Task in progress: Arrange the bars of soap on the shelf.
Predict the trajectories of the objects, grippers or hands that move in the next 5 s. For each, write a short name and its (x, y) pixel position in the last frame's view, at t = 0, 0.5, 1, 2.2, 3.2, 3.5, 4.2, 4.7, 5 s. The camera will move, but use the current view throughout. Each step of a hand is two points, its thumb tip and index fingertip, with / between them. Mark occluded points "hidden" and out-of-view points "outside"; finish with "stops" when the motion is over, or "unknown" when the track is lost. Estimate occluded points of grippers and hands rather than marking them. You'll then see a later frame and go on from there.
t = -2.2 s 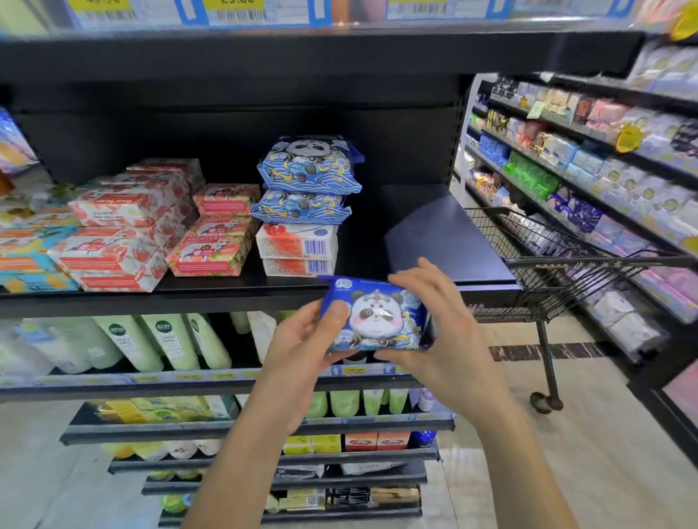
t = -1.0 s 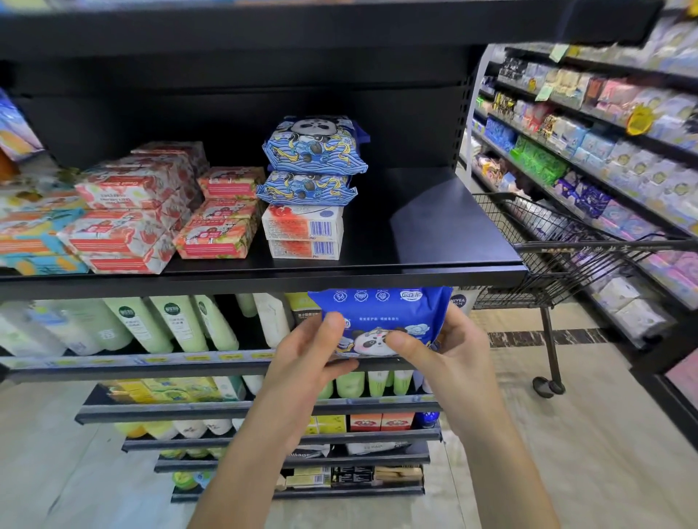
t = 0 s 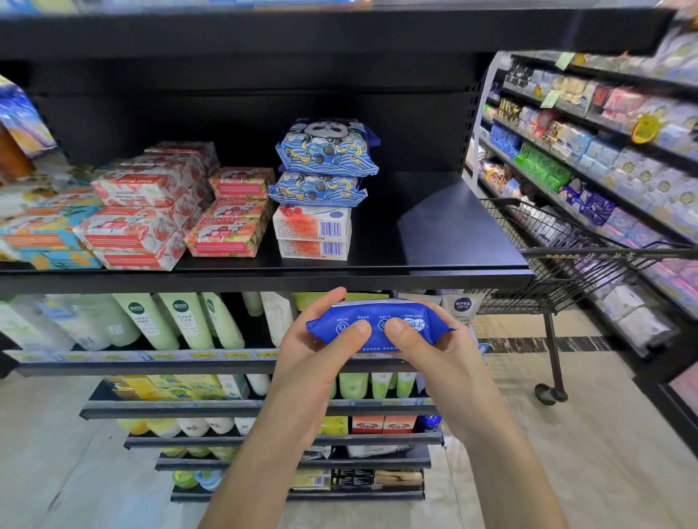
blue panda soap pack: (378, 325) (388, 318) (384, 321) (383, 325) (377, 317) (388, 295) (416, 240) (411, 213) (409, 196)
left hand: (368, 332)/(351, 293) (354, 302)/(364, 305) (368, 329)/(362, 299) (371, 325)/(350, 297) (352, 318)/(352, 303) (372, 291)/(369, 272) (350, 288)/(346, 263) stops
right hand: (388, 325)/(388, 306) (402, 343)/(420, 275) (400, 324)/(399, 295) (405, 333)/(420, 291) (383, 355)/(409, 275) (383, 335)/(402, 259) (417, 256)/(434, 204) (414, 219)/(429, 192) (416, 195)/(423, 175)

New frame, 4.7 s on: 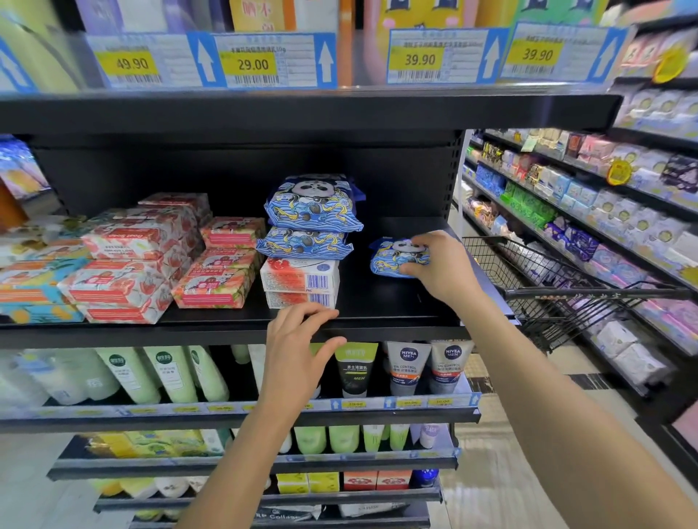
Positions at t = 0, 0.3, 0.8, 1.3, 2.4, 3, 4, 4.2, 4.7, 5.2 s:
blue panda soap pack: (399, 257) (396, 240) (395, 238) stops
blue panda soap pack: (313, 204) (313, 204) (310, 200) (329, 195) (419, 242) (407, 260) (403, 248) stops
blue panda soap pack: (304, 242) (304, 242) (304, 242) (304, 242) (313, 235) (333, 245) (411, 295) (410, 295) (409, 284) (408, 285)
blue panda soap pack: (340, 184) (340, 184) (340, 184) (340, 184) (340, 184) (340, 184) (340, 184) (340, 184) (340, 184) (315, 180)
left hand: (341, 339)/(335, 314) (342, 338)/(336, 313) (337, 332)/(334, 309) (300, 258)/(270, 208) (310, 250)/(281, 208) (341, 265)/(301, 217) (398, 320)/(374, 262) (374, 332)/(364, 298) (376, 330)/(363, 312) (374, 334)/(366, 311)
right hand: (401, 268)/(415, 241) (402, 243)/(409, 224) (318, 231)/(333, 175) (335, 220)/(357, 171) (422, 267)/(449, 230) (412, 280)/(425, 241) (430, 312)/(436, 265) (427, 312)/(433, 262) (414, 277)/(427, 239) (310, 206)/(334, 170)

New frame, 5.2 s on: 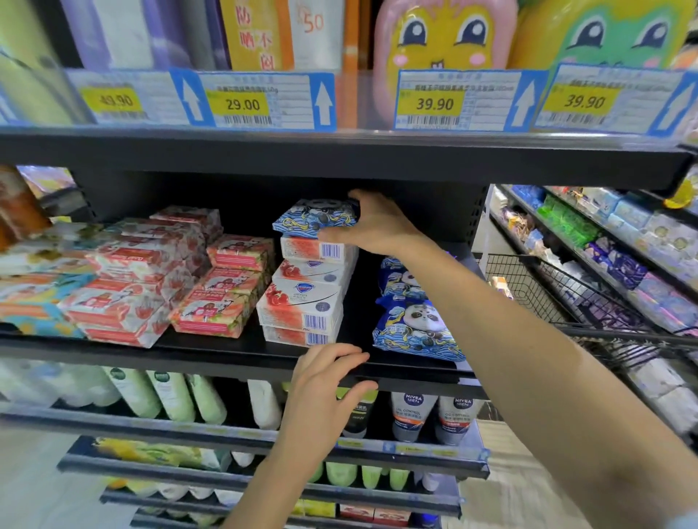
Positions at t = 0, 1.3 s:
blue panda soap pack: (317, 218) (416, 266)
right hand: (317, 235)/(348, 194) (419, 282)/(440, 236)

